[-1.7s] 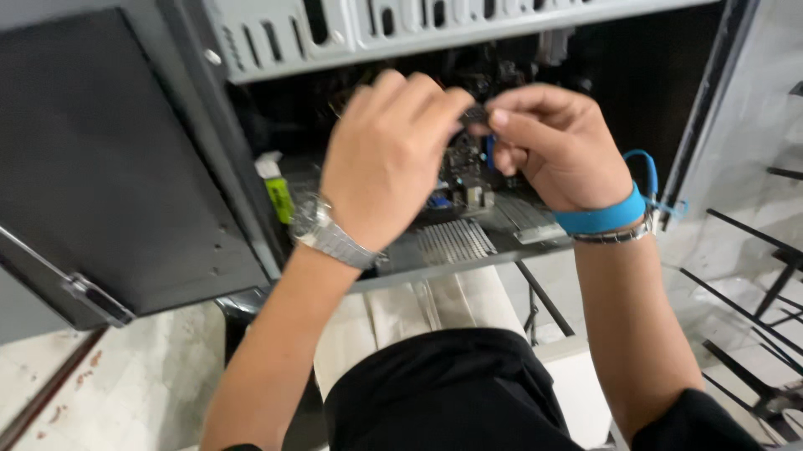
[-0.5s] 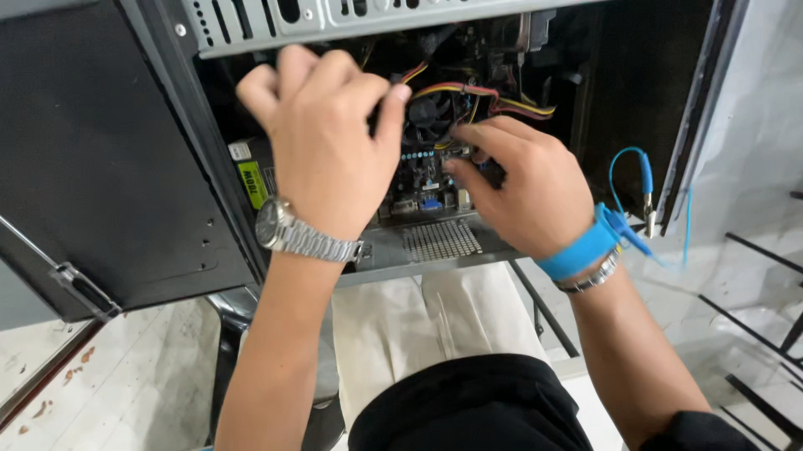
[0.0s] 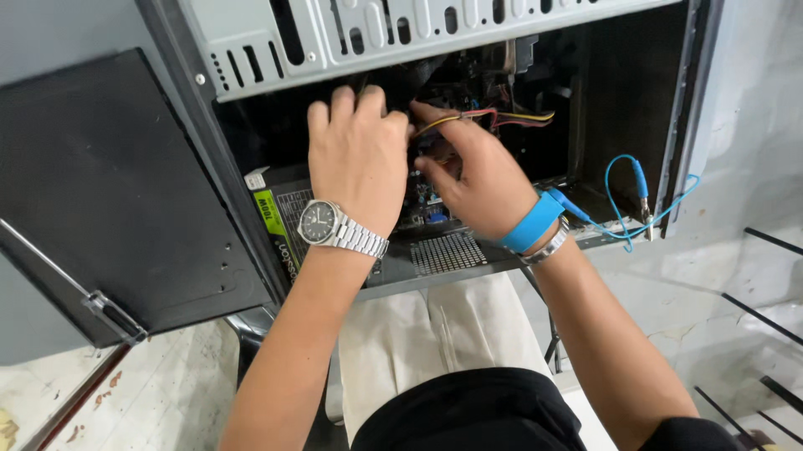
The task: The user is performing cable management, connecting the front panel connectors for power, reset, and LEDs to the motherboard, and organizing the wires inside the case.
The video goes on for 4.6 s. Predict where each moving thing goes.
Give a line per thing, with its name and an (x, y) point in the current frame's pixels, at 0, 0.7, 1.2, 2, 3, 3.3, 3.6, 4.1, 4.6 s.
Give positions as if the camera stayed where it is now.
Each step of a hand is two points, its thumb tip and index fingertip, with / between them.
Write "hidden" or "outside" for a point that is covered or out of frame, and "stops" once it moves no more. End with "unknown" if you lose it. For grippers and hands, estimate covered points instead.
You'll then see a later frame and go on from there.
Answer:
red and yellow power cable with black connector: (454, 118) (463, 109) (474, 127) (472, 190) (459, 185) (481, 150) stops
left hand: (409, 130)/(395, 140) (412, 148)/(410, 115) (420, 158)/(443, 94) (454, 217)/(444, 200) (435, 326)/(426, 293) (322, 319)/(305, 289) (300, 301)/(284, 270) outside/(725, 377) outside
right hand: (422, 171)/(412, 124) (434, 160)/(434, 114) (469, 196)/(459, 162) (486, 207)/(481, 178) (493, 208)/(484, 162) (549, 218)/(548, 221) (576, 243)/(580, 251) (660, 363)/(508, 290) outside/(777, 258)

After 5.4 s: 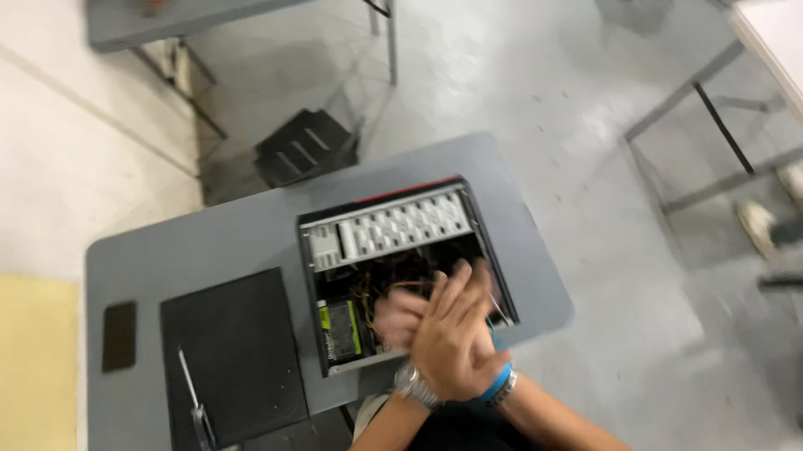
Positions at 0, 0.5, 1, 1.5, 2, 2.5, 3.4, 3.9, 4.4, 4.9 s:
long screwdriver with dark handle: (197, 408) (197, 408) (197, 408) (197, 408) (197, 408) (197, 408) (204, 384) (223, 374) (293, 318) (329, 375)
left hand: (504, 358)/(477, 282) (356, 381)/(354, 368) (315, 323)/(321, 328) (320, 323)/(334, 339) (323, 327)/(337, 347) (285, 337)/(293, 343) (218, 402)/(203, 406) (226, 402)/(204, 397) (306, 331)/(288, 328) (350, 377)/(328, 374)
right hand: (458, 310)/(427, 276) (502, 315)/(501, 310) (505, 269)/(507, 281) (506, 268)/(506, 280) (505, 268)/(506, 279) (508, 266)/(510, 282) (506, 268)/(513, 297) (506, 266)/(516, 295) (504, 268)/(508, 290) (505, 262)/(509, 282)

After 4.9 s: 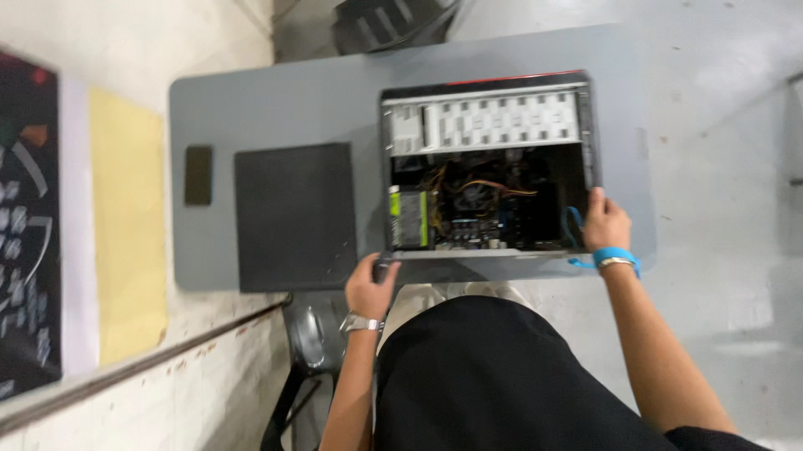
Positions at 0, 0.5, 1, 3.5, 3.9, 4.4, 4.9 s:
long screwdriver with dark handle: (380, 266) (326, 260) (341, 245) hidden hidden (414, 267) (442, 280)
left hand: (401, 271)/(380, 264) (335, 271)/(329, 269) (341, 258)/(336, 252) unknown

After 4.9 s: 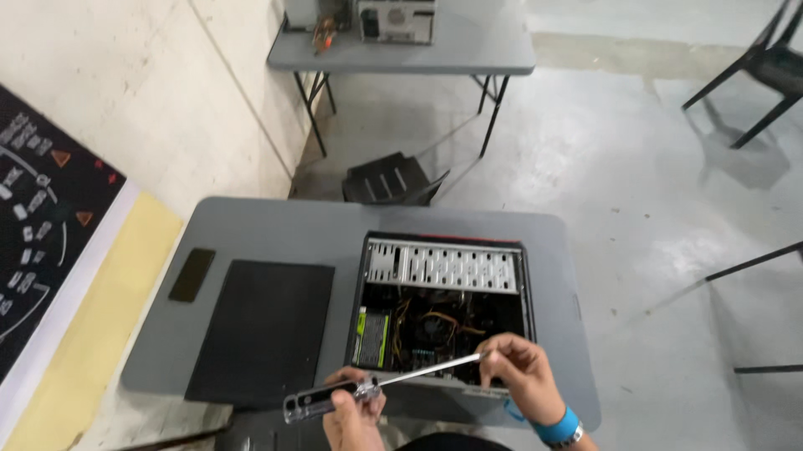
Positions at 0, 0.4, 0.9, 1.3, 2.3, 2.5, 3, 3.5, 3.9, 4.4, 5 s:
long screwdriver with dark handle: (376, 385) (399, 417) outside outside outside outside outside outside outside outside outside
left hand: (340, 399)/(363, 385) outside/(386, 417) outside outside outside outside outside outside outside outside outside
right hand: (490, 357)/(483, 359) (498, 338)/(489, 338) (470, 361)/(462, 367) (420, 390)/(408, 380) (366, 406)/(361, 318) (372, 400)/(360, 317) (365, 400)/(360, 321) (368, 398)/(361, 322) (371, 394)/(363, 320) (384, 398)/(366, 324) (363, 410)/(358, 333)

